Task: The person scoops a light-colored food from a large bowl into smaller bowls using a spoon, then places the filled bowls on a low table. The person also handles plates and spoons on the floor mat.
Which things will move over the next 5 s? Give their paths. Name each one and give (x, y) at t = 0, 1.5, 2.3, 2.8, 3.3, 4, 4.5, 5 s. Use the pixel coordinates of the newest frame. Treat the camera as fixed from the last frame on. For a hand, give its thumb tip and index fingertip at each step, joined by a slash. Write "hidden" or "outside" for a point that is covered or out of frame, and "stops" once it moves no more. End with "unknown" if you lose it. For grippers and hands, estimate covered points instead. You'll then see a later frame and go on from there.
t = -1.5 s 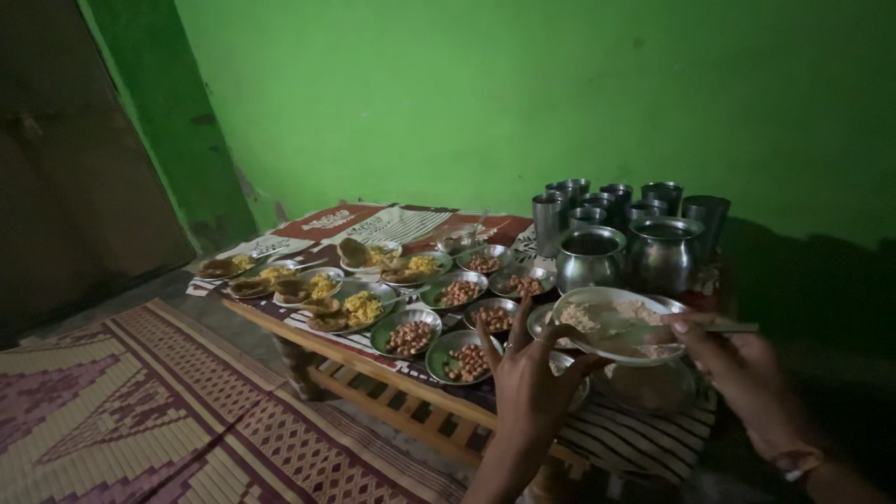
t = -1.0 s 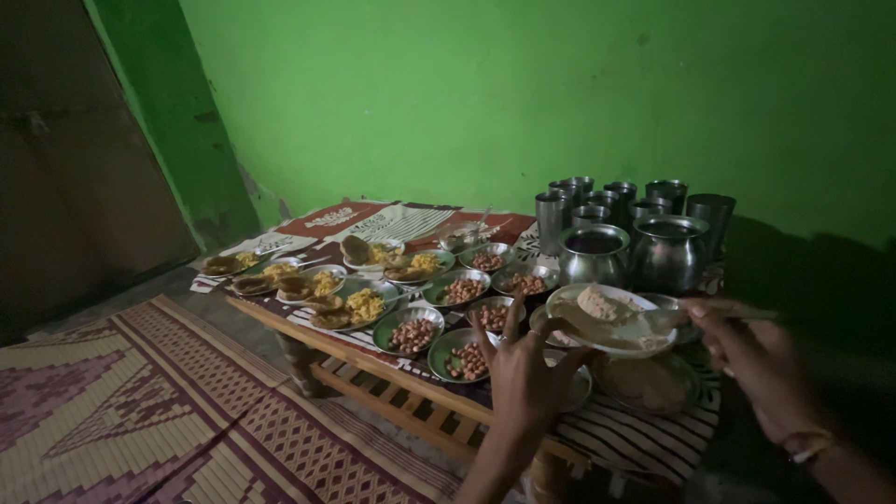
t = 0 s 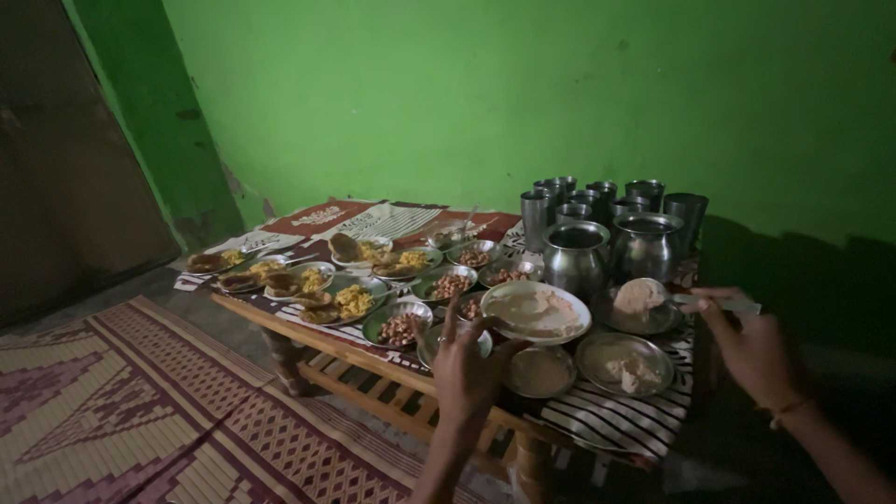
white shallow bowl: (535, 312) (570, 328) (564, 325) (569, 324) (574, 322) (561, 318) (494, 302) (423, 312)
steel serving spoon: (683, 300) (607, 311) (632, 326) (620, 332) (633, 303) (679, 293) (602, 312) (522, 328)
left hand: (528, 338)/(503, 322) (542, 355)/(528, 337) (546, 354)/(527, 331) (550, 352)/(531, 330) (553, 351)/(533, 334) (545, 348)/(525, 329) (476, 337)/(453, 318) (407, 347)/(385, 328)
right hand: (704, 304)/(698, 296) (622, 312)/(605, 305) (650, 329)/(638, 321) (644, 327)/(638, 345) (687, 301)/(676, 304) (709, 316)/(701, 300) (637, 304)/(631, 305) (554, 344)/(552, 334)

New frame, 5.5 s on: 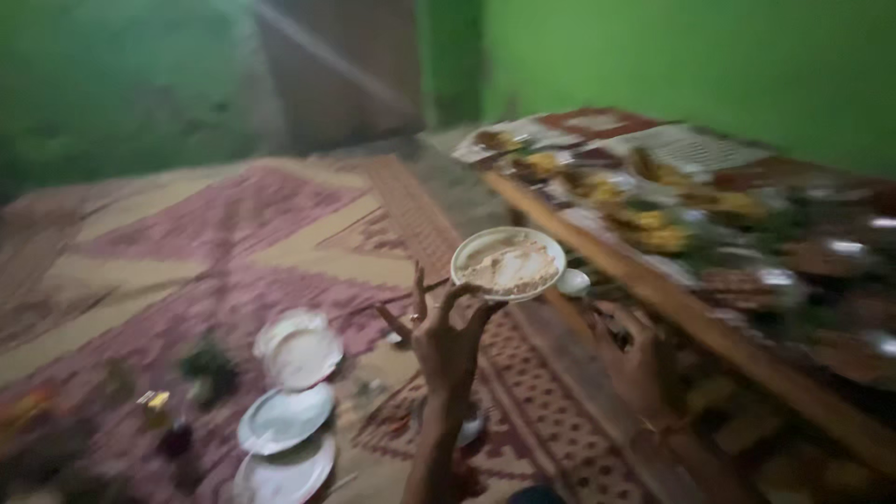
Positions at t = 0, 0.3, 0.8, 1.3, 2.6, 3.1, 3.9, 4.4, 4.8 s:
white shallow bowl: (508, 263) (355, 313) (311, 385) (365, 341) outside outside outside outside outside
steel serving spoon: (585, 297) (428, 347) (376, 468) (356, 473) hidden hidden hidden hidden hidden
left hand: (498, 298)/(475, 283) (356, 353)/(330, 343) (313, 427)/(287, 421) (365, 384)/(339, 372) outside outside outside outside outside
right hand: (590, 314)/(595, 299) (443, 376)/(441, 363) (383, 478)/(381, 474) (409, 355)/(391, 368) outside outside outside outside outside

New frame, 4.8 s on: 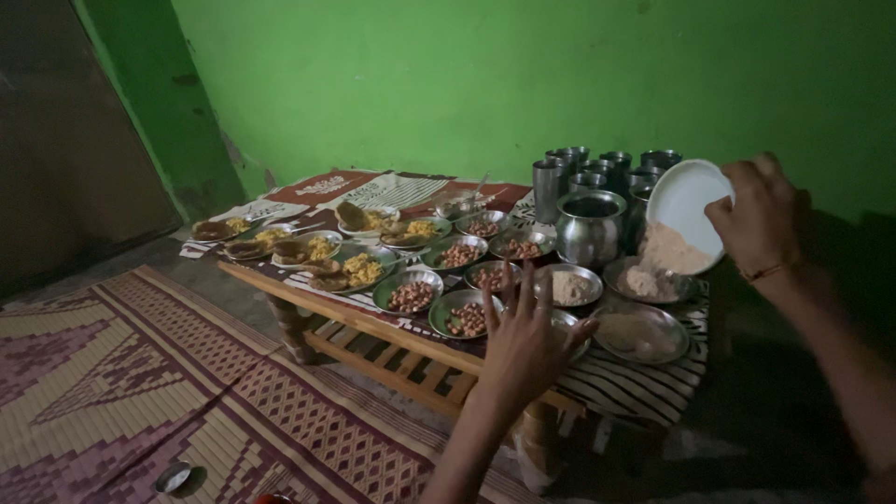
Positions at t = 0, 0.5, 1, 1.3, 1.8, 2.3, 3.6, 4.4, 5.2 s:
white shallow bowl: (690, 217) (687, 216) (689, 216) (694, 219) (657, 248) (655, 248) (206, 399) outside outside
left hand: (594, 324)/(543, 268) (581, 324)/(533, 268) (574, 324)/(528, 272) (563, 329)/(520, 279) (557, 333)/(515, 282) (550, 337)/(507, 283) (190, 447)/(180, 423) outside outside
right hand: (720, 204)/(730, 181) (718, 199)/(723, 175) (718, 206)/(728, 178) (731, 208)/(744, 186) (696, 246)/(708, 212) (692, 253)/(704, 219) (252, 383)/(249, 373) outside outside

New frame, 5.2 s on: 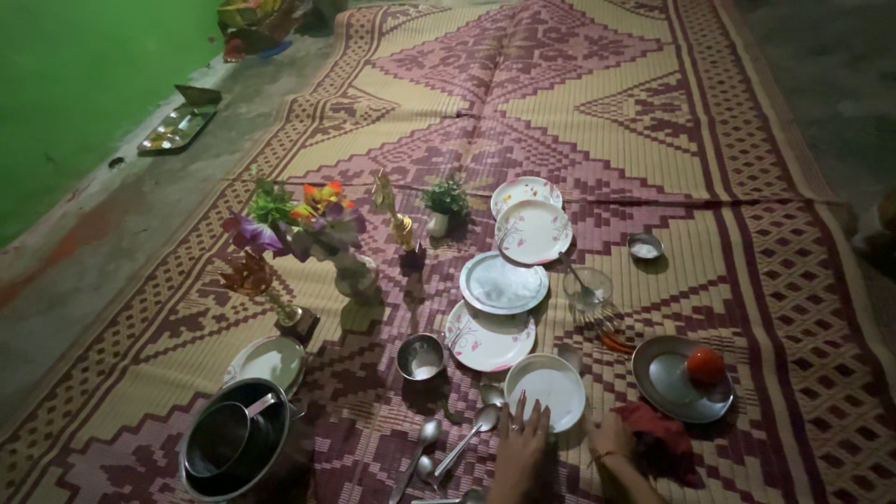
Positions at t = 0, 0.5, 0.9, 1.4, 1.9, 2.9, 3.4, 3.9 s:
steel serving spoon: (578, 378) (605, 386) (583, 388) (598, 391) (593, 384) (564, 393) (539, 412) (547, 410)
left hand: (542, 434)/(544, 404) (549, 449)/(541, 416) (553, 454)/(533, 414) (555, 456)/(539, 416) (569, 462)/(545, 415) (580, 477)/(553, 429) (537, 416)/(506, 396) (535, 420)/(512, 395)
right hand: (570, 401)/(593, 410) (584, 408)/(595, 421) (565, 397)/(558, 404) (577, 402)/(584, 384) (580, 403)/(596, 404) (559, 411)/(565, 411) (541, 431)/(535, 423) (565, 440)/(557, 421)

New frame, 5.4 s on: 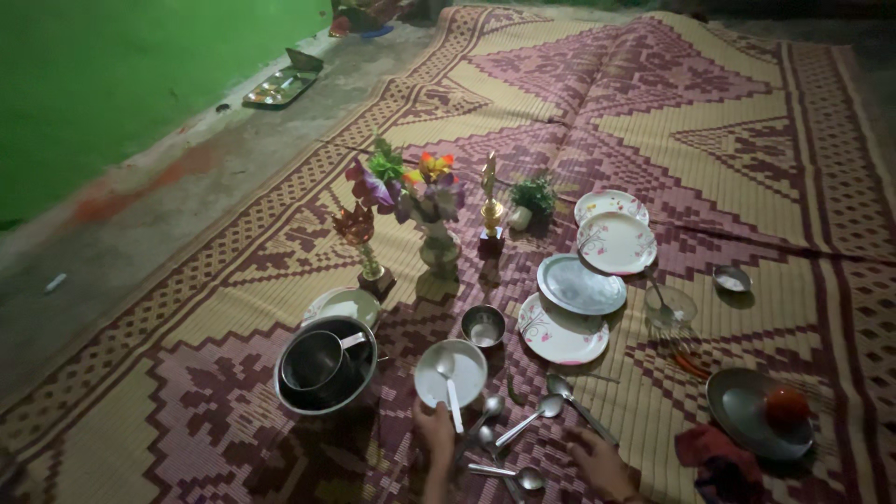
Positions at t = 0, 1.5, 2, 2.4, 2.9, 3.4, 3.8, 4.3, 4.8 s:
small steel bowl of white powder: (731, 280) (731, 280) (731, 280) (731, 280) (731, 280) (731, 280) (751, 285) (739, 294) (647, 346)
left hand: (441, 403)/(421, 395) (585, 362)/(540, 321) (667, 331)/(675, 328) (720, 371)/(691, 353) (753, 316)/(760, 316) (714, 308)/(715, 314) (715, 315)/(713, 313) (697, 362)/(688, 351) (573, 380)/(564, 365)
right hand: (560, 435)/(554, 412) (624, 311)/(618, 294) (698, 344)/(659, 329) (806, 356)/(726, 328) (779, 328)/(765, 312) (774, 279)/(775, 259) (761, 285)/(770, 271) (759, 294)/(766, 291) (668, 353)/(670, 346)

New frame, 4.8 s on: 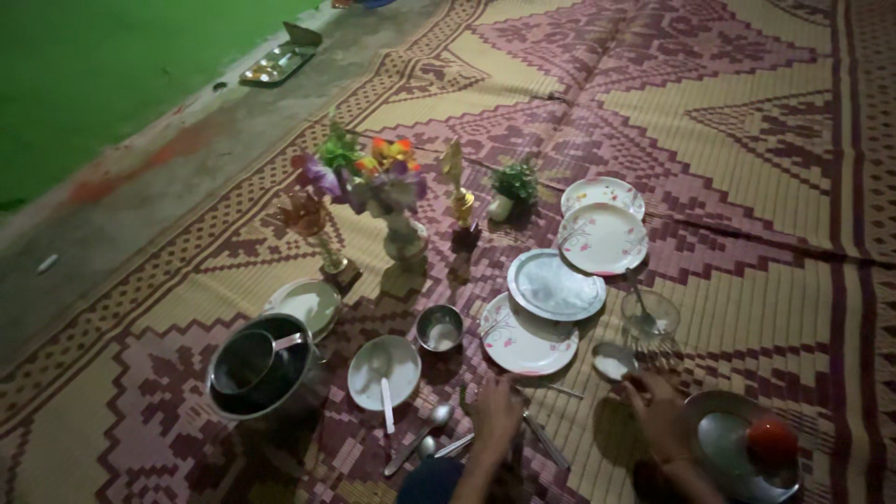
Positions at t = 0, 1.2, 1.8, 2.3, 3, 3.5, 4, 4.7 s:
small steel bowl of white powder: (613, 363) (600, 377) stops
small steel spoon: (556, 388) (550, 392) (595, 397) (592, 436) (605, 496) (614, 482) (618, 461) (624, 433)
dark red cloth: (677, 485) (677, 485) (652, 469) (648, 468) (627, 459) (622, 460) (630, 460) (624, 466)
left hand: (520, 398)/(514, 380) (535, 378)/(528, 367) (596, 410)/(599, 415) (594, 454)/(601, 454) (609, 479)/(614, 468) (612, 484)/(615, 478) (620, 473)/(617, 458) (615, 464)/(618, 440)
right hand: (621, 379)/(627, 370) (552, 393)/(561, 397) (641, 477)/(653, 460) (678, 461)/(685, 458) (608, 437)/(635, 434) (617, 430)/(616, 435) (614, 425)/(613, 422) (618, 446)/(615, 429)

